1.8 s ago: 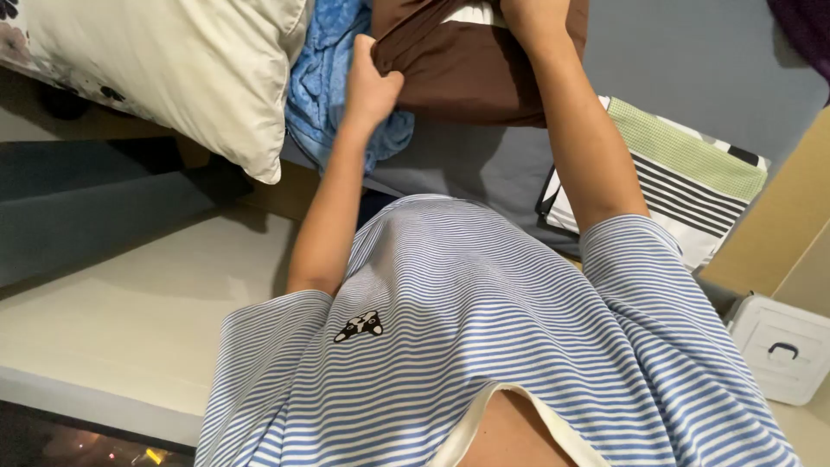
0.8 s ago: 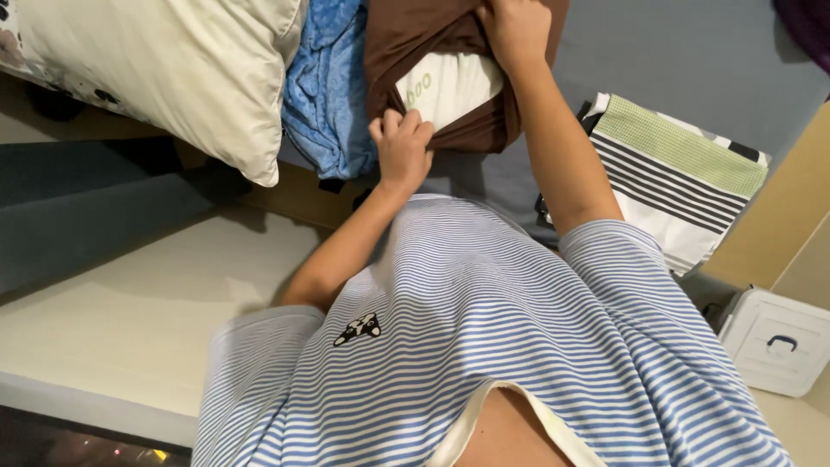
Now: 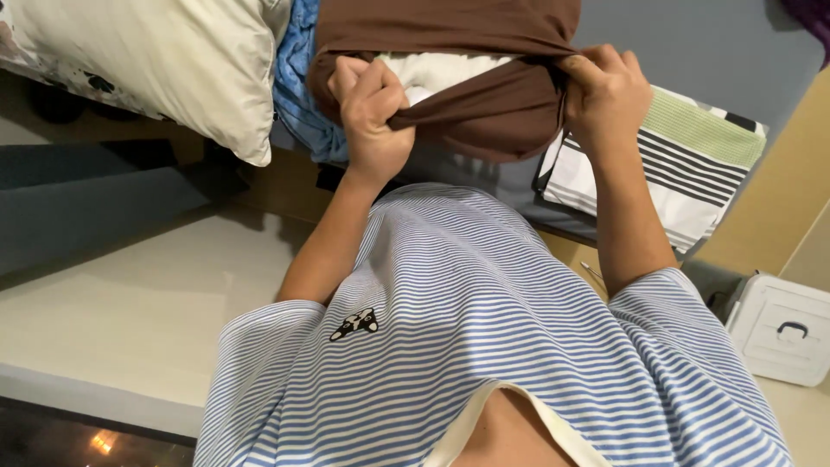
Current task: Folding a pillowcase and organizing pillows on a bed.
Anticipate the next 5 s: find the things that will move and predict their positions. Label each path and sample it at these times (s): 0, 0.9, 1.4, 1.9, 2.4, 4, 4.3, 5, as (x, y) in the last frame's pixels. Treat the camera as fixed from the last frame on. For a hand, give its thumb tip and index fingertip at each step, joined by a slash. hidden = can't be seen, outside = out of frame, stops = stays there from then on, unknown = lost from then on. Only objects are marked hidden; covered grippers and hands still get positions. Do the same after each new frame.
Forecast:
brown pillowcase: (447, 45) (419, 130) (444, 112) (508, 77) (414, 56) (358, 77) (267, 73) (273, 84)
cream bamboo foam pillow: (444, 69) (432, 159) (456, 72) (488, 63) hidden (429, 56) (365, 31) (404, 5)
left hand: (419, 108)/(397, 114) (400, 219)/(403, 196) (516, 217)/(533, 186) (532, 147)/(566, 92) (475, 136)/(493, 87) (430, 100)/(431, 107) (366, 75)/(363, 83) (388, 71)/(395, 59)
right hand: (581, 74)/(564, 67) (508, 199)/(534, 132) (579, 163)/(590, 89) (643, 95)/(670, 42) (569, 22)/(570, 9) (508, 3)/(511, 20) (449, 57)/(444, 24) (469, 5)/outside

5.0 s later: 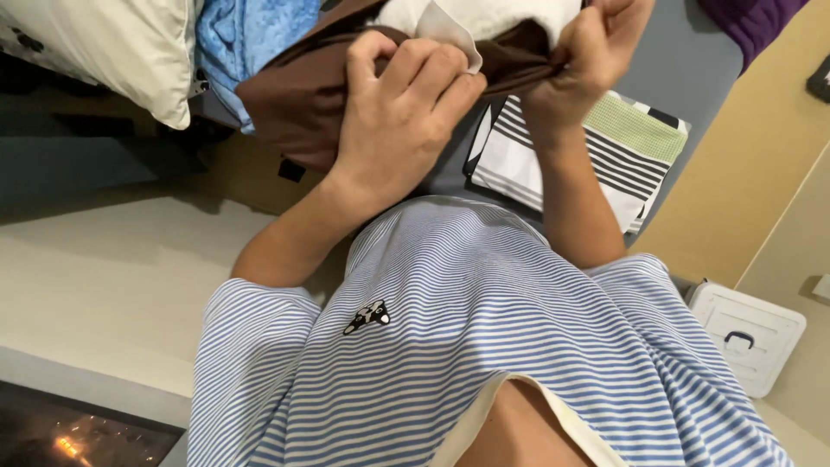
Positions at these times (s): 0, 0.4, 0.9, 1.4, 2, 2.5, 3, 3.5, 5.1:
brown pillowcase: (318, 84) (300, 39) (305, 18) (476, 38) (506, 51) (503, 55) (503, 51) (550, 18) (454, 55)
cream bamboo foam pillow: (473, 18) (489, 4) hidden hidden outside (618, 4) outside (498, 4) outside
left hand: (456, 88)/(468, 77) (409, 33)/(415, 39) (446, 24)/outside (422, 70)/outside (494, 103)/(485, 6) (529, 89)/(527, 6) (490, 32)/(465, 27) (479, 78)/(454, 57) (378, 64)/(365, 65)
right hand: (530, 25)/(566, 19) (486, 42)/(505, 36) outside (583, 4)/outside (531, 95)/(625, 23) (557, 97)/(568, 68) (503, 87)/(558, 47) (542, 44)/(585, 58) outside

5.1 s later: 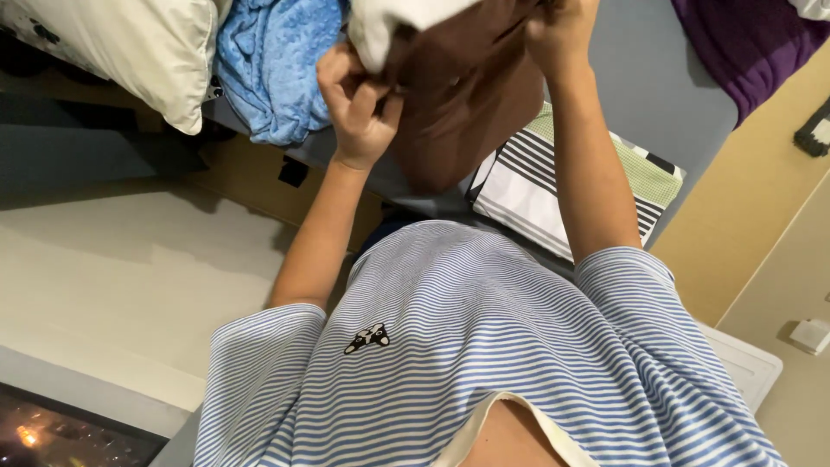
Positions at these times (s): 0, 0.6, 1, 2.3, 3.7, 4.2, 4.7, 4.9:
brown pillowcase: (467, 84) (429, 77) (420, 82) (500, 109) (442, 78) (412, 104) (433, 141) (443, 137)
cream bamboo foam pillow: (396, 19) hidden hidden (594, 29) (307, 46) (285, 49) (314, 90) (327, 92)
left hand: (396, 88)/(384, 89) (354, 38)/(331, 3) (381, 46)/(381, 38) unknown
right hand: (538, 5)/(534, 1) (489, 50)/(495, 32) (422, 65)/(449, 18) (562, 61)/(618, 15) (431, 158)/(428, 104) (415, 157)/(384, 94) (390, 181)/(376, 124) (393, 167)/(386, 108)

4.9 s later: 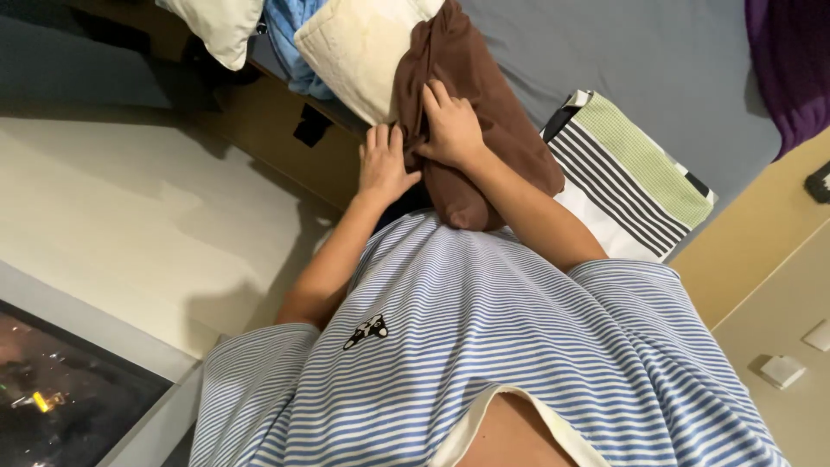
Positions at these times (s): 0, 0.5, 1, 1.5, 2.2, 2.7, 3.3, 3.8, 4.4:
brown pillowcase: (480, 123) (480, 142) (483, 137) (493, 149) (512, 147) (511, 158) (495, 169) (503, 157) (468, 173)
cream bamboo foam pillow: (370, 54) (386, 47) (389, 46) (397, 57) (407, 51) (432, 40) (421, 40) (420, 45) (433, 58)
left hand: (423, 180)/(398, 129) (398, 121)/(389, 92) (365, 45)/(352, 57) (367, 41)/(355, 49) (415, 86)/(407, 99) (406, 23)/(401, 44) (431, 90)/(416, 98) (383, 44)/(392, 39) (393, 97)/(380, 87)
right hand: (423, 146)/(427, 82) (420, 138)/(407, 92) (405, 158)/(401, 143) (436, 189)/(435, 176) (433, 162)/(438, 150) (452, 168)/(465, 162) (438, 148)/(436, 128) (432, 174)/(447, 165) (489, 115)/(475, 90)

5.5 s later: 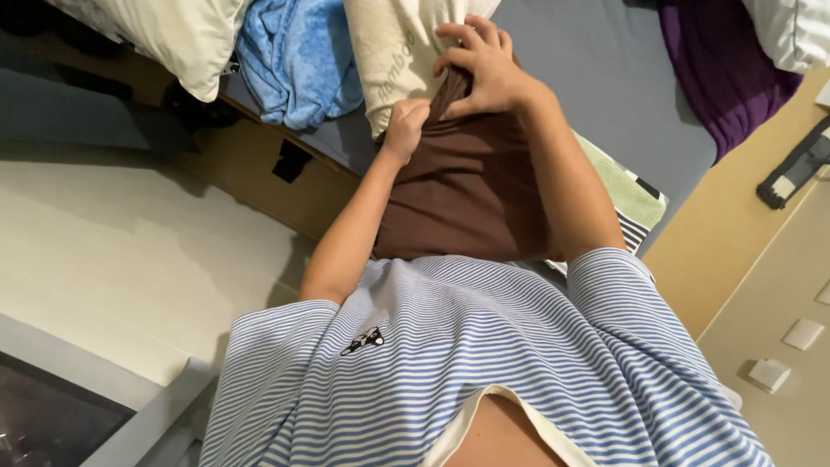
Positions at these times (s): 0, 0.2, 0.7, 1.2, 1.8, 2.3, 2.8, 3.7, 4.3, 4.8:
brown pillowcase: (467, 175) (468, 156) (422, 140) (428, 147) (439, 153) (438, 162) (441, 175) (468, 150) (450, 171) (409, 173)
cream bamboo foam pillow: (405, 58) (395, 52) (336, 31) (369, 37) (386, 42) (407, 57) (411, 64) (427, 38) (409, 42) (424, 47)
left hand: (423, 106)/(418, 122) (407, 109)/(421, 115) (386, 66)/(358, 41) (393, 85)/(388, 66) (413, 151)/(389, 107) (395, 135)/(390, 113) (424, 144)/(417, 134) (464, 187)/(449, 83) (458, 149)/(445, 127) (459, 133)/(458, 130)
right hand: (451, 114)/(445, 74) (482, 48)/(477, 34) (424, 73)/(414, 25) (418, 87)/(411, 37) (454, 119)/(439, 56) (441, 138)/(434, 111) (464, 126)/(468, 106) (479, 79)/(500, 83) (470, 99)/(480, 85) (464, 196)/(463, 112)

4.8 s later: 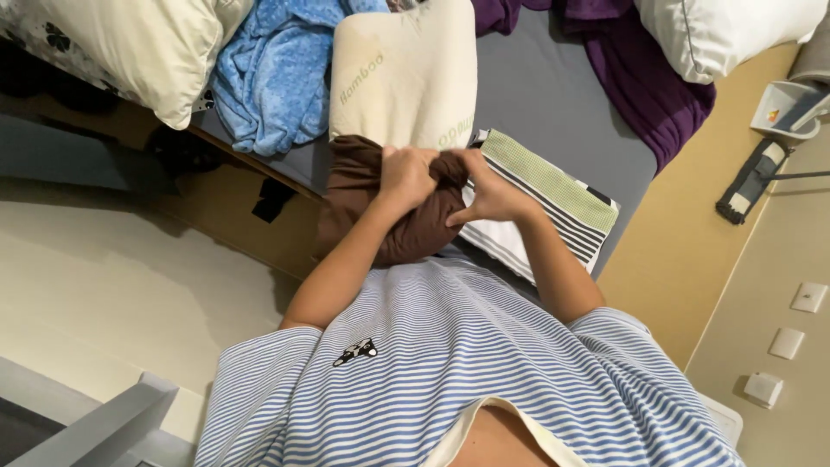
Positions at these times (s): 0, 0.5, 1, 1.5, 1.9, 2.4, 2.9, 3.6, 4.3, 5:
brown pillowcase: (396, 208) (423, 201) (456, 181) (431, 182) (429, 213) (434, 197) (421, 141) (447, 171) (414, 201) (407, 169)
cream bamboo foam pillow: (405, 91) (408, 91) (422, 79) (417, 72) (409, 91) (414, 85) (423, 35) (436, 51) (399, 78) (401, 75)
left hand: (442, 167)/(441, 164) (448, 187)/(443, 157) (403, 178)/(398, 154) (372, 139)/(370, 131) (412, 154)/(403, 146) (395, 156)/(375, 130) (394, 102)/(389, 53) (435, 157)/(422, 114) (406, 222)/(382, 170) (382, 152)/(375, 158)
right hand: (450, 228)/(445, 148) (468, 176)/(465, 165) (496, 143)/(498, 134) (481, 161)/(489, 133) (406, 179)/(411, 142) (432, 146)/(436, 145) (462, 100)/(463, 88) (454, 168)/(473, 113) (416, 170)/(416, 156) (417, 187)/(422, 147)

